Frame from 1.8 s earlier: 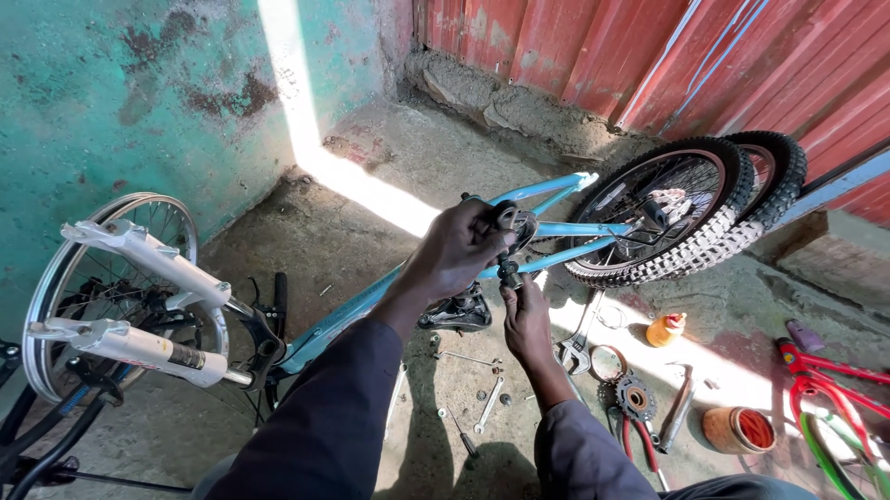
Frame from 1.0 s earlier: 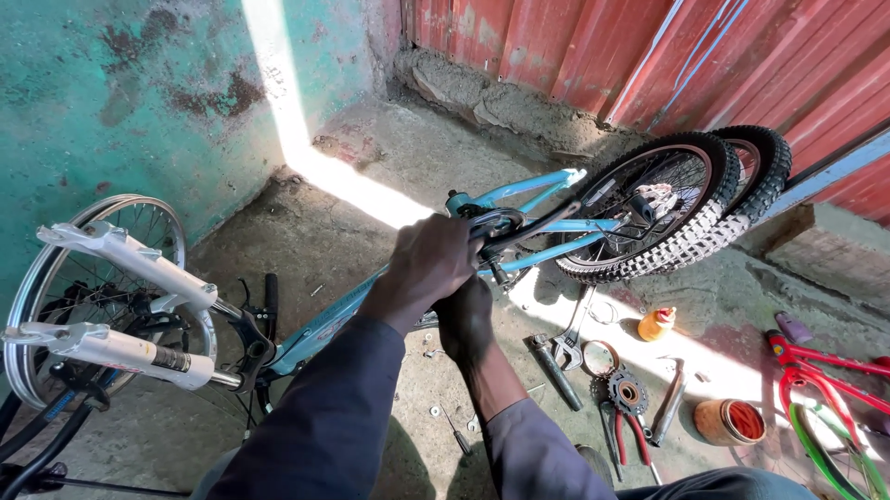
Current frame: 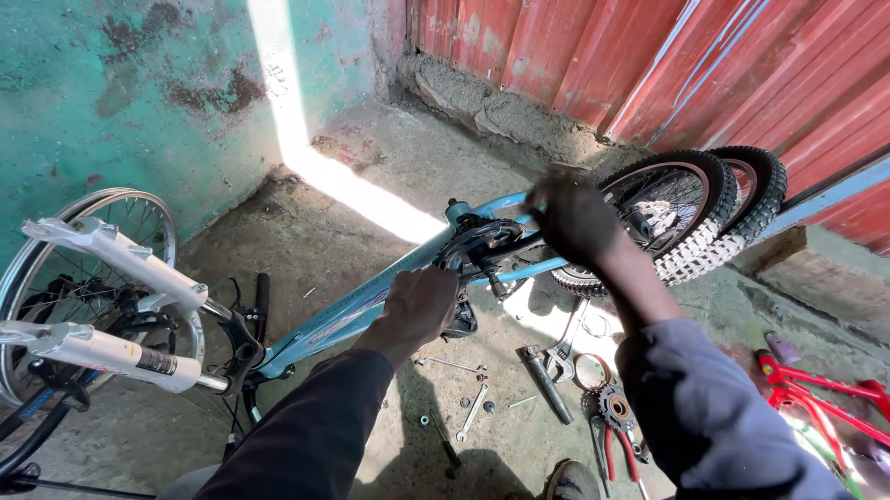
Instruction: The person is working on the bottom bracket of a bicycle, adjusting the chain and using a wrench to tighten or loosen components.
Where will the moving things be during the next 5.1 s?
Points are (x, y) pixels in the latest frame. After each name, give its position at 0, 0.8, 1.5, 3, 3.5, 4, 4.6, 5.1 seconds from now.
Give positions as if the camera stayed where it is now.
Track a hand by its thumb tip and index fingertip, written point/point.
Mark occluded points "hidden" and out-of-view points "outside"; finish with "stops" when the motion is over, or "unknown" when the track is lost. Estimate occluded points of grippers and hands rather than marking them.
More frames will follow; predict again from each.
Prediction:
light blue bicycle frame with white fork: (396, 271) (396, 271) (393, 284) (383, 285) (388, 285) (388, 271) (392, 261) (381, 272)
black crank arm with chainring: (484, 243) (485, 248) (480, 252) (460, 267) stops
crank puller tool with handle: (494, 281) (492, 288) (488, 292) (473, 299) (462, 309) stops
left hand: (433, 284)/(419, 301) (440, 290)/(426, 299) (454, 290)/(437, 299) (458, 308)/(441, 312) (365, 300)/(360, 317) (355, 269)/(352, 281) (364, 253)/(352, 272) (378, 300)/(391, 304)
right hand: (537, 208)/(537, 208) (508, 247)/(518, 225) (509, 206)/(532, 225) (520, 257)/(535, 258) (516, 263)/(531, 270) (513, 261)/(533, 274) (508, 264)/(524, 261) (502, 282)/(521, 256)

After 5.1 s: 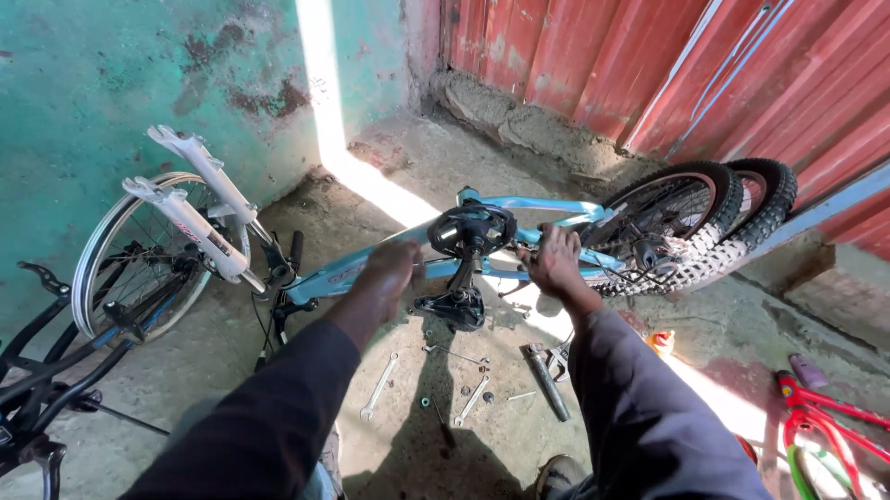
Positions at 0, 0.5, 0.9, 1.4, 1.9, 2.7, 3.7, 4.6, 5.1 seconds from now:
black crank arm with chainring: (471, 231) (491, 232) (480, 236) (482, 229) (482, 229) (483, 227) (474, 227) (484, 229) (487, 231)
crank puller tool with handle: (469, 267) (489, 255) (477, 260) (480, 251) (490, 261) (493, 255) (474, 247) stops
left hand: (410, 245)/(420, 253) (453, 248)/(447, 245) (451, 266)/(426, 252) (422, 243)/(432, 260) (468, 288)/(468, 273) (426, 255)/(415, 250) (427, 267)/(432, 268) (437, 266)/(437, 266) (435, 266)/(436, 266)
right hand: (519, 252)/(538, 231) (479, 256)/(489, 271) (499, 247)/(495, 259) (498, 229)/(483, 252) (470, 261)/(495, 259) (486, 267)/(489, 273) (470, 250)/(487, 266) (469, 240)/(479, 260) (481, 238)/(482, 245)

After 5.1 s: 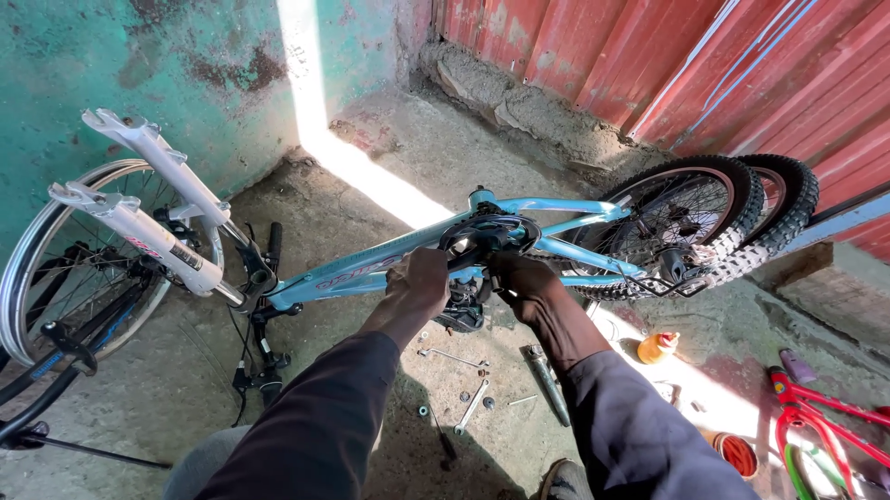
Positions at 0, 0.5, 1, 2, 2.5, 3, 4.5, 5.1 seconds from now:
crank puller tool with handle: (491, 283) (497, 288) (492, 291) (490, 290) (492, 288) (492, 289) (490, 293) (473, 365)
left hand: (426, 274)/(427, 273) (430, 276)/(431, 278) (429, 280)/(430, 280) (429, 277)/(429, 278) (430, 272)/(430, 275) (432, 275)/(430, 279) (434, 275)/(431, 276) (445, 279)/(443, 279)
right hand: (490, 258)/(491, 265) (489, 260)/(494, 267) (490, 257)/(494, 263) (494, 254)/(494, 259) (490, 257)/(494, 265) (486, 257)/(489, 263) (501, 261)/(498, 267) (474, 354)/(484, 359)

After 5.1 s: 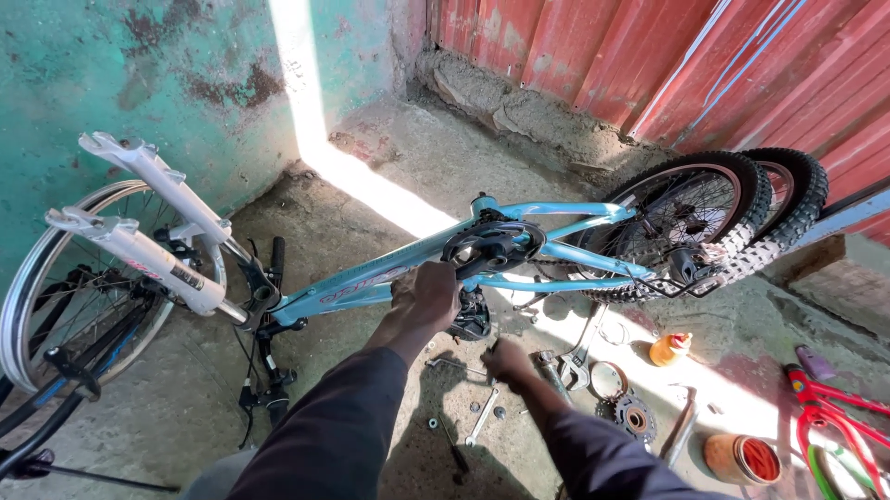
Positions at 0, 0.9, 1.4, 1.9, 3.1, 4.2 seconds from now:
light blue bicycle frame with white fork: (403, 257) (403, 257) (402, 248) (412, 253) (413, 251) (443, 248)
black crank arm with chainring: (491, 246) (482, 246) (480, 241) (479, 241) (470, 302) (546, 399)
crank puller tool with handle: (477, 371) (461, 383) stops
left hand: (446, 286)/(443, 286) (423, 277)/(432, 266) (434, 235)/(432, 218) (449, 251)/(454, 234) (453, 248)/(449, 238) (437, 200)/(435, 204)
right hand: (478, 360)/(488, 365) (535, 237)/(539, 229) (474, 221)/(493, 215) (476, 221)/(493, 223) (466, 292)/(469, 293) (498, 250)/(493, 264)

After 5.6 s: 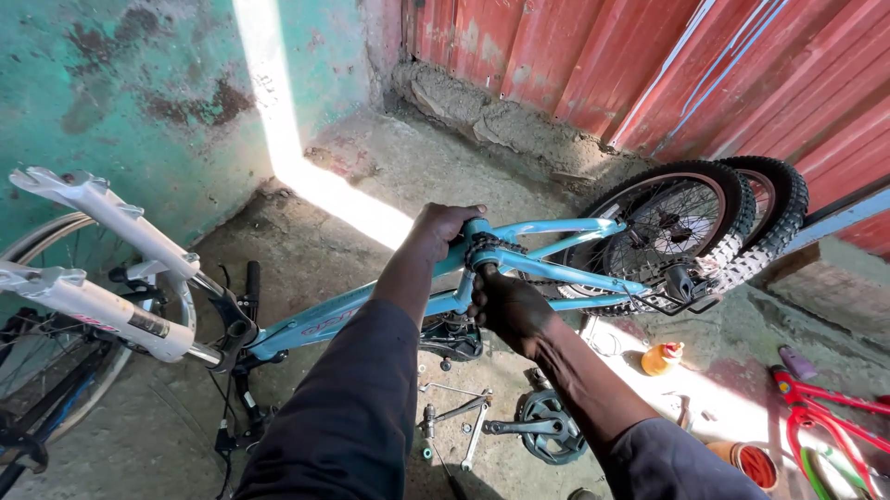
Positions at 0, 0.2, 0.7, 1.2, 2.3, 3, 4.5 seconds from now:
left hand: (488, 208)/(470, 223) (496, 207)/(481, 220) (489, 210)/(469, 224) (479, 204)/(475, 222) (489, 208)/(470, 225) (487, 203)/(474, 222) (438, 235)/(433, 261)
right hand: (485, 265)/(476, 287) (482, 278)/(493, 297) (497, 265)/(478, 284) (477, 275)/(473, 298) (494, 268)/(472, 287) (497, 266)/(478, 285) (460, 315)/(469, 323)

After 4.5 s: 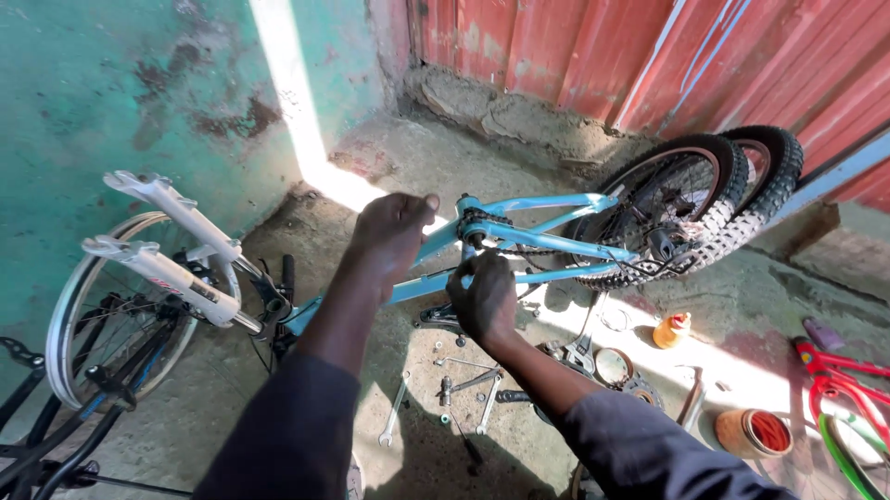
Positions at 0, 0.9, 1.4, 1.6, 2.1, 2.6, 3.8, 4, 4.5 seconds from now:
light blue bicycle frame with white fork: (431, 246) (436, 240) (435, 247) (434, 251) (426, 259) stops
left hand: (431, 201)/(430, 224) (433, 235)/(423, 242) (437, 235)/(429, 247) (441, 253)/(438, 263) (470, 266)/(473, 284) (479, 260)/(496, 263) (461, 216)/(469, 234) (453, 218)/(459, 222) (438, 270)/(438, 272)
right hand: (459, 274)/(468, 281) (470, 260)/(476, 273) (476, 259)/(465, 280) (470, 271)/(472, 289) (524, 250)/(539, 249) (531, 277)/(538, 266) (500, 254)/(521, 259) (493, 256)/(519, 244) (493, 229)/(496, 228)

